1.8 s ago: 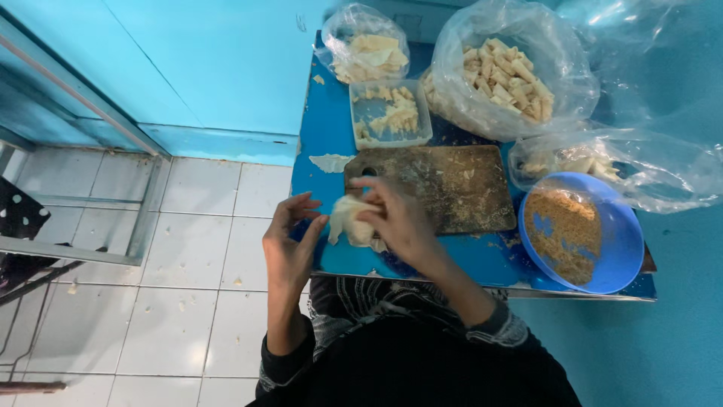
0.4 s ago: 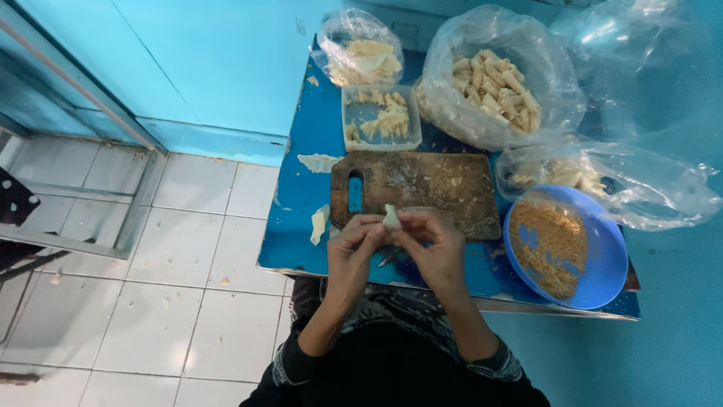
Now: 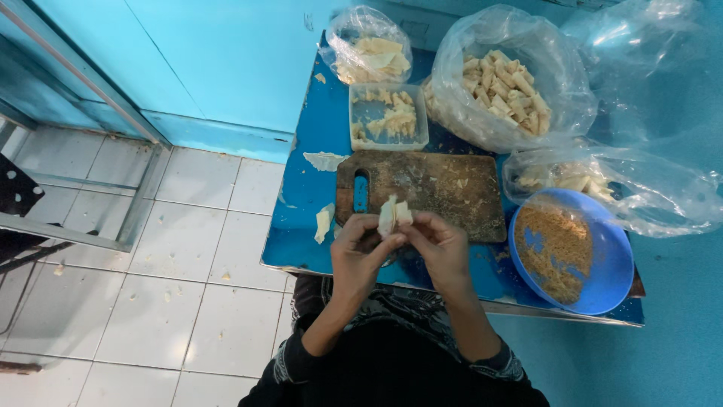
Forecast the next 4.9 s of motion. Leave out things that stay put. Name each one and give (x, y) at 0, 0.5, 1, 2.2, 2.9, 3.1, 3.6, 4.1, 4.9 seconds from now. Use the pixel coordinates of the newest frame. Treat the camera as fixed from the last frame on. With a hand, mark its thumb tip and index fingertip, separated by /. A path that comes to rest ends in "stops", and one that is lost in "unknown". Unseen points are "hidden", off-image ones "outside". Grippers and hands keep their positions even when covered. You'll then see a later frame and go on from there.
pale fan-shaped pastry wrapper: (387, 217) (354, 221) (343, 227) (343, 186) (366, 215) (334, 206) (355, 214) (408, 208) (392, 199)
pale fan-shaped pastry wrapper: (403, 214) (409, 217) (394, 200) (383, 205) (396, 201) (396, 201) (396, 201) hidden hidden
left hand: (395, 235)/(390, 227) (351, 225)/(353, 220) (337, 228)/(341, 226) (358, 194)/(345, 180) (353, 210)/(379, 196) (314, 203)/(336, 183) (336, 221)/(356, 191) (407, 211)/(400, 178) (362, 194)/(354, 180)
right hand: (410, 229)/(406, 219) (430, 216)/(417, 209) (406, 204)/(407, 191) (398, 194)/(406, 185) (401, 219)/(393, 213) (404, 222)/(398, 215) (361, 234)/(362, 219) (417, 215)/(419, 187) (408, 199)/(411, 185)

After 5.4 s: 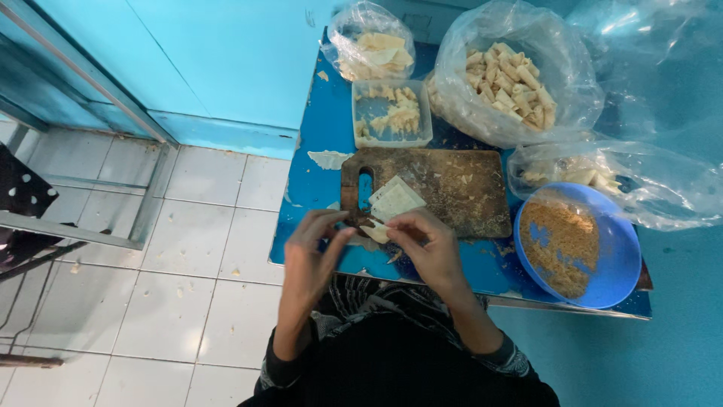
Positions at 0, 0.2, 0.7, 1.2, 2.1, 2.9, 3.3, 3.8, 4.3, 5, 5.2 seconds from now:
pale triangular pastry wrapper: (374, 233) (377, 229) (398, 238) (374, 251) stops
thin pale pastry wrapper piece: hidden hidden (368, 233) (334, 224) (311, 217) (315, 224) stops
left hand: (350, 232)/(344, 215) (377, 238)/(371, 228) (357, 230)/(354, 224) (329, 224)/(318, 198) (344, 220)/(331, 205) (405, 241)/(397, 222) stops
right hand: (390, 233)/(390, 225) (389, 240)/(389, 227) (410, 236)/(414, 222) (378, 248)/(374, 238) (421, 206)/(418, 185) (386, 156)/(397, 149) (414, 192)/(405, 187) (431, 167)/(404, 143) (406, 153)/(405, 146) (385, 156)/(384, 136) (366, 155)/(361, 134)

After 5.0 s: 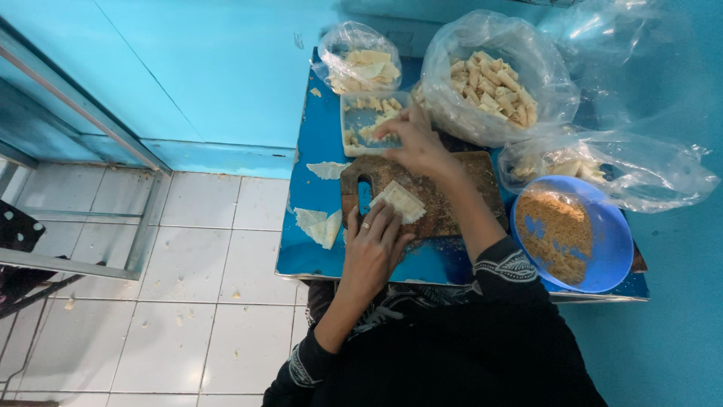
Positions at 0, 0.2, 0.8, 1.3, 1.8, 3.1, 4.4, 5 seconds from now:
left hand: (409, 236)/(398, 214) (410, 235)/(398, 214) (408, 235)/(396, 215) (406, 234)/(393, 209) (406, 234)/(395, 212) (390, 216)/(387, 208) (398, 215)/(396, 210) (391, 223)/(397, 215)
right hand: (382, 158)/(380, 139) (364, 159)/(358, 138) (377, 160)/(385, 136) (406, 212)/(389, 185) (401, 156)/(399, 135) (551, 254)/(554, 240) (432, 214)/(427, 205) (416, 215)/(415, 205)

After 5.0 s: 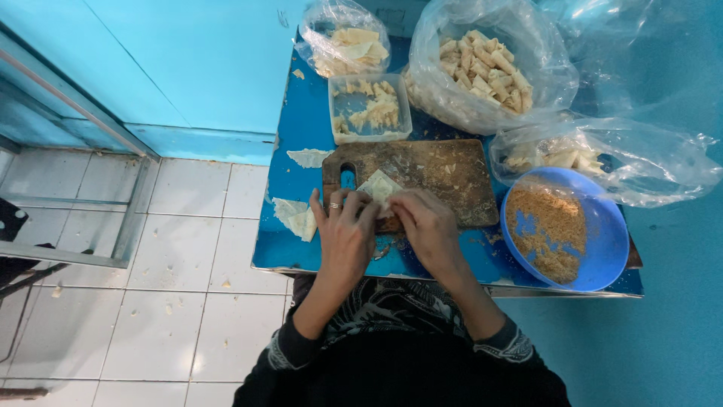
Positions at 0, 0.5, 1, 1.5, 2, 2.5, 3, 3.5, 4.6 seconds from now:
pale fan-shaped pastry wrapper: hidden hidden hidden hidden hidden (381, 195) (381, 195) (401, 189) (366, 208)
left hand: (368, 215)/(374, 207) (378, 212)/(370, 203) (372, 202)/(368, 197) (375, 195)/(371, 193) (368, 197)/(370, 192) (364, 202)/(346, 200) (365, 201)/(357, 196) (399, 185)/(394, 171) (345, 210)/(351, 199)
right hand: (395, 207)/(394, 196) (389, 200)/(394, 194) (385, 204)/(387, 195) (384, 200)/(389, 188) (385, 195)/(389, 190) (375, 184)/(392, 174) (497, 77)/(502, 43) (541, 239)/(536, 202) (368, 216)/(370, 205)

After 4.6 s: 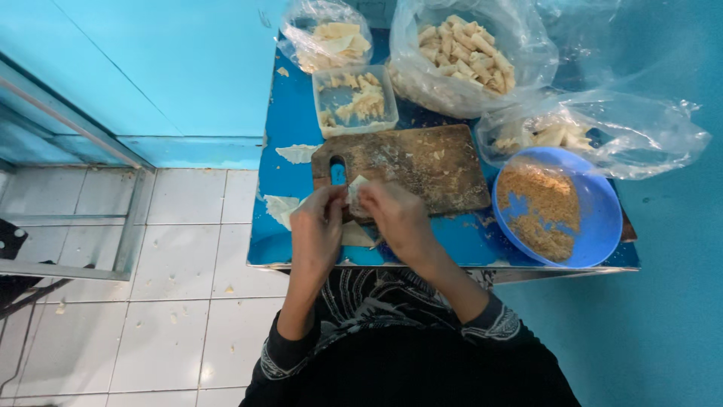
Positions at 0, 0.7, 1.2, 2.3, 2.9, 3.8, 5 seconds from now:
pale triangular pastry wrapper: (357, 235) (357, 235) (357, 235) (357, 235) (357, 235) (357, 235) (370, 207)
left hand: (337, 198)/(342, 187) (355, 199)/(352, 179) (349, 213)/(351, 204) (356, 206)/(354, 200) (351, 202)/(352, 190) (337, 232)/(315, 222) (361, 225)/(354, 200)
right hand: (360, 203)/(361, 192) (383, 199)/(378, 191) (370, 210)/(365, 197) (365, 210)/(368, 199) (366, 203)/(372, 196) (355, 190)/(368, 177) (383, 204)/(379, 185)

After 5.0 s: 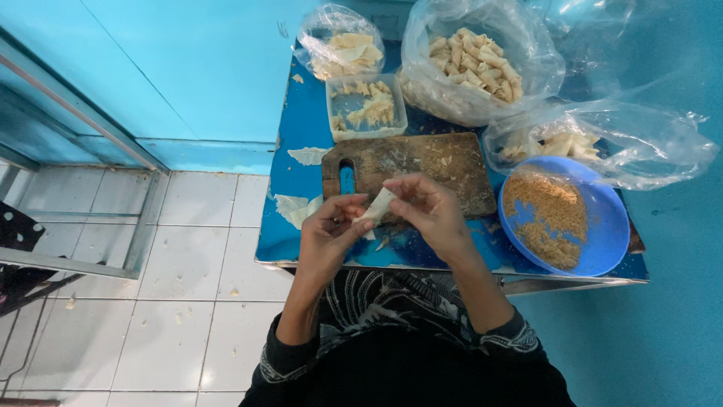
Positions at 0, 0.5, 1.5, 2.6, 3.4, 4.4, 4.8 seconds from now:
left hand: (369, 224)/(364, 200) (362, 228)/(346, 206) (375, 211)/(368, 207) (373, 211)/(369, 207) (370, 211)/(364, 206) (366, 210)/(362, 207) (365, 217)/(372, 192)
right hand: (392, 205)/(388, 187) (398, 204)/(398, 175) (392, 137)/(387, 128) (423, 205)/(400, 185) (540, 241)/(539, 221) (403, 213)/(407, 199) (403, 211)/(405, 204)

